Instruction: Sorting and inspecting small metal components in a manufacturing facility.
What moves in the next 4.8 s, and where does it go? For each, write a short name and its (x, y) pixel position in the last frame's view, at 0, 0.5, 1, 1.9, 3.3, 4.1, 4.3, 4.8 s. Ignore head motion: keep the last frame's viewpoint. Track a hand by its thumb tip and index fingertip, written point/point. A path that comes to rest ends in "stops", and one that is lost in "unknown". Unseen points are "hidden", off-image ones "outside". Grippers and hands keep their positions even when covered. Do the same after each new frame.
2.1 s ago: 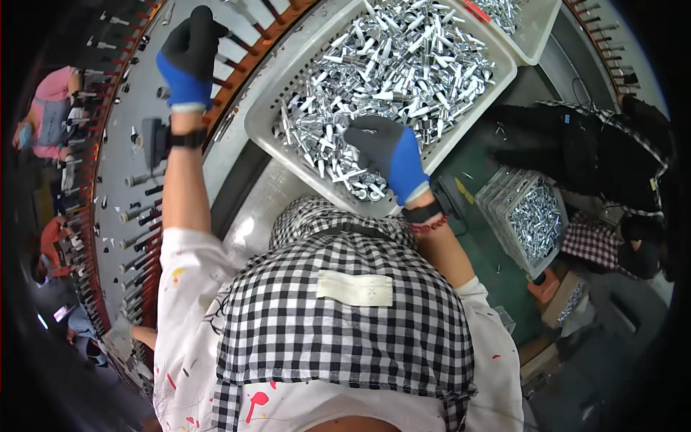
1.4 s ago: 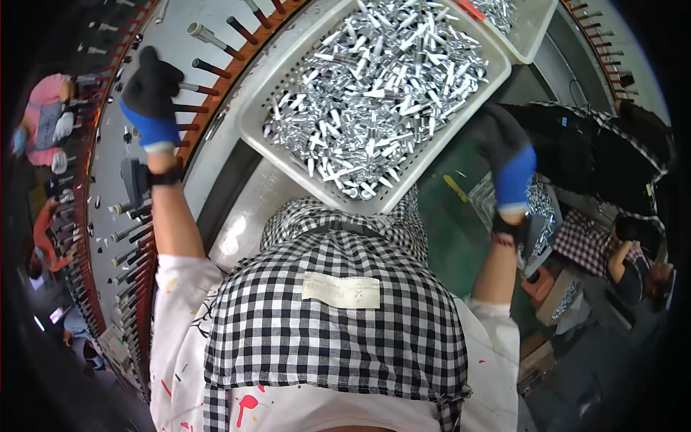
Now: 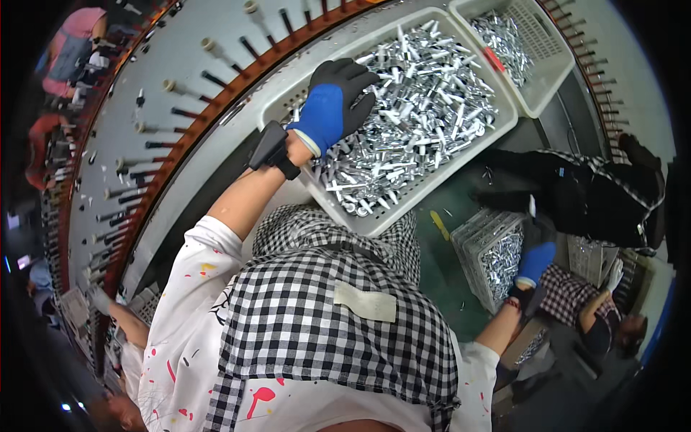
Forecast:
silver pump head with white stem: hidden hidden hidden hidden (486, 110) (393, 142) (407, 145) (484, 122)
left hand: (373, 94)/(378, 78) (376, 123)/(386, 104) (342, 134)/(352, 123) (315, 128)/(324, 115) outside (223, 21)/(224, 3) (191, 15)/(208, 6) (312, 120)/(328, 104)
right hand: (530, 222)/(535, 218) (498, 140)/(503, 123) (457, 60)/(453, 51) (347, 185)/(334, 164) (473, 131)/(477, 116) (399, 160)/(385, 170) (414, 158)/(393, 166) (470, 143)/(486, 126)

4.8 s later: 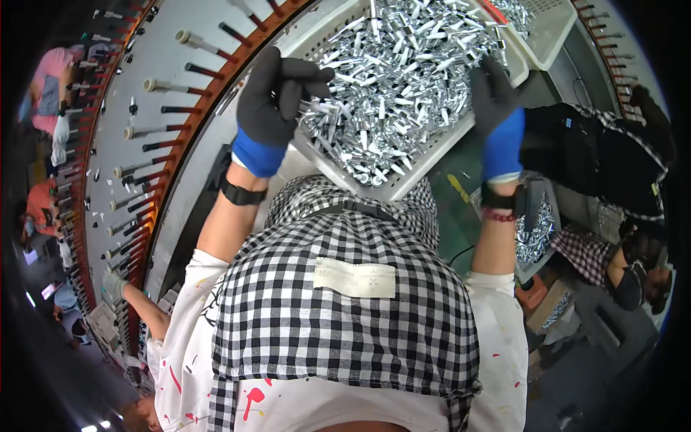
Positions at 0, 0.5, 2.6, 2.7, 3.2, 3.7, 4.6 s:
silver pump head with white stem: (478, 58) (456, 63) hidden hidden hidden hidden hidden
left hand: (297, 77)/(309, 58) outside (353, 53)/(362, 32) (296, 14)/outside (287, 62)/(281, 43) (287, 59)/(286, 43) (282, 54)/(284, 40)
right hand: (468, 81)/(481, 64) (445, 85)/(432, 86) (562, 196)/(568, 187) (468, 141)/(480, 117) (390, 101)/(392, 88) (361, 139)/(350, 128) (389, 149)/(371, 131)

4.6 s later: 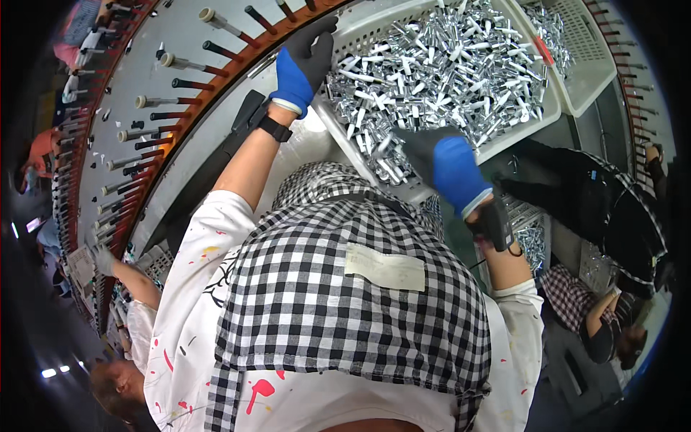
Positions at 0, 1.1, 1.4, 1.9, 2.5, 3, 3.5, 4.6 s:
silver pump head with white stem: hidden (518, 156) (563, 262) hidden hidden hidden hidden hidden
silver pump head with white stem: hidden hidden hidden hidden hidden (358, 98) (371, 91) hidden
left hand: (329, 36)/(333, 21) (271, 22)/(279, 2) outside outside outside (352, 67)/(370, 66) (353, 59)/(382, 60) (383, 78)/(384, 55)
right hand: (414, 156)/(400, 134) (514, 181)/(518, 165) (568, 269)/(574, 270) (509, 188)/(512, 175) (483, 162)/(488, 146) (451, 138)/(447, 128) (455, 142)/(466, 124) (396, 151)/(405, 143)

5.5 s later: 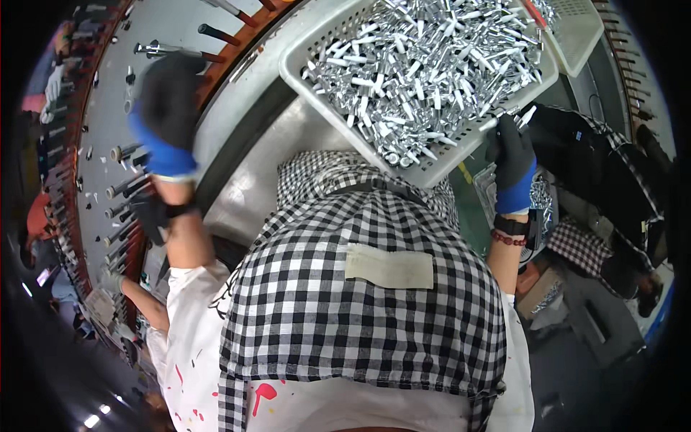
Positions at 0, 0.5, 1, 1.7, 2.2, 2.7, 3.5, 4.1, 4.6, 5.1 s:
small bunch of silver pump heads: (516, 119) (545, 156) hidden hidden hidden hidden hidden hidden hidden hidden
silver pump head with white stem: hidden hidden hidden hidden hidden (353, 46) outside hidden hidden hidden
silver pump head with white stem: hidden hidden hidden hidden hidden hidden hidden hidden (509, 94) (454, 75)
left hand: (190, 63)/(188, 47) (112, 99)/(137, 86) (359, 57)/(365, 44) (306, 60)/(309, 45) outside (360, 49)/(364, 32) (248, 14)/(245, 7) (114, 132)/(118, 121) (106, 118)/(119, 111) (111, 122)/(106, 112)
right hand: (499, 128)/(496, 119) (534, 169)/(538, 158) (456, 129)/(472, 104) (426, 105)/(422, 88) (554, 206)/(557, 202) (447, 129)/(454, 124) (449, 111)/(454, 110) (445, 109)/(449, 104) (508, 113)/(510, 110) (472, 91)/(476, 84)

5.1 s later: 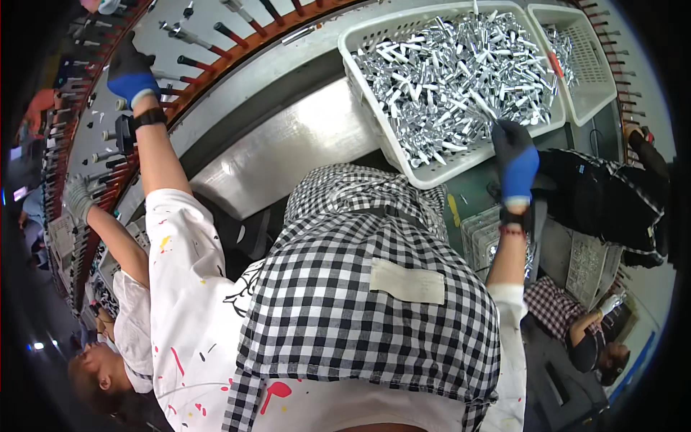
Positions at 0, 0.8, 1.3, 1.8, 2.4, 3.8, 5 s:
silver pump head with white stem: (486, 111) (508, 115) (556, 239) hidden hidden hidden hidden
left hand: (141, 47)/(140, 36) (247, 58)/(239, 24) (390, 63)/(390, 50) (401, 48)/(389, 21) (413, 53)/(414, 40) (451, 73)/(462, 57) (423, 112)/(408, 109)
right hand: (499, 130)/(503, 125) (498, 119)/(501, 109) (550, 244)/(548, 240) (503, 178)/(509, 168) (411, 127)/(401, 120) (524, 124)/(525, 116) (550, 106)/(545, 90)

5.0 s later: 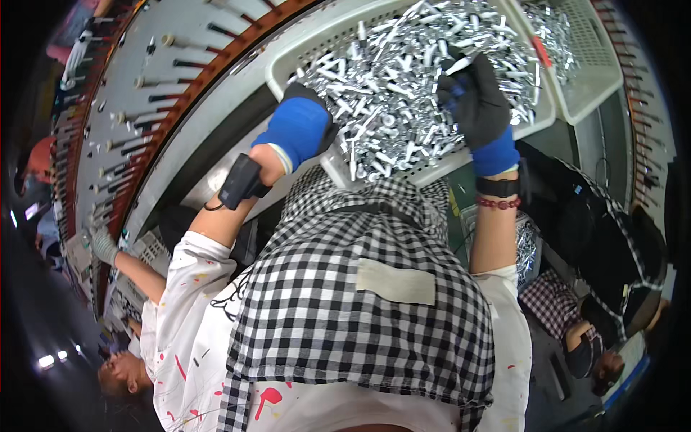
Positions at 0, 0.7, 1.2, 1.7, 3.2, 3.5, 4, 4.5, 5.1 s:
large white perforated basket of metal parts: (416, 86) (410, 77) (413, 86) (413, 93) (395, 79) stops
silver pump head with white stem: (459, 65) (505, 110) (494, 122) (497, 145) (505, 117) (491, 117) (460, 106) (421, 98) (435, 77)
handful of silver pump heads: hidden hidden hidden hidden (380, 69) (388, 28) hidden hidden hidden
left hand: (333, 124)/(318, 124) (385, 155)/(381, 150) (370, 104)/(380, 93) (328, 96)/(327, 91) (377, 86)/(376, 56) (397, 49)/(385, 36) (298, 43)/(302, 34) (330, 110)/(319, 97) (354, 100)/(363, 116)
right hand: (469, 74)/(458, 57) (516, 120)/(506, 105) (492, 131)/(500, 115) (491, 154)/(505, 138) (519, 133)/(510, 122) (507, 129)/(498, 119) (479, 114)/(474, 102) (427, 106)/(429, 86) (452, 92)/(433, 93)

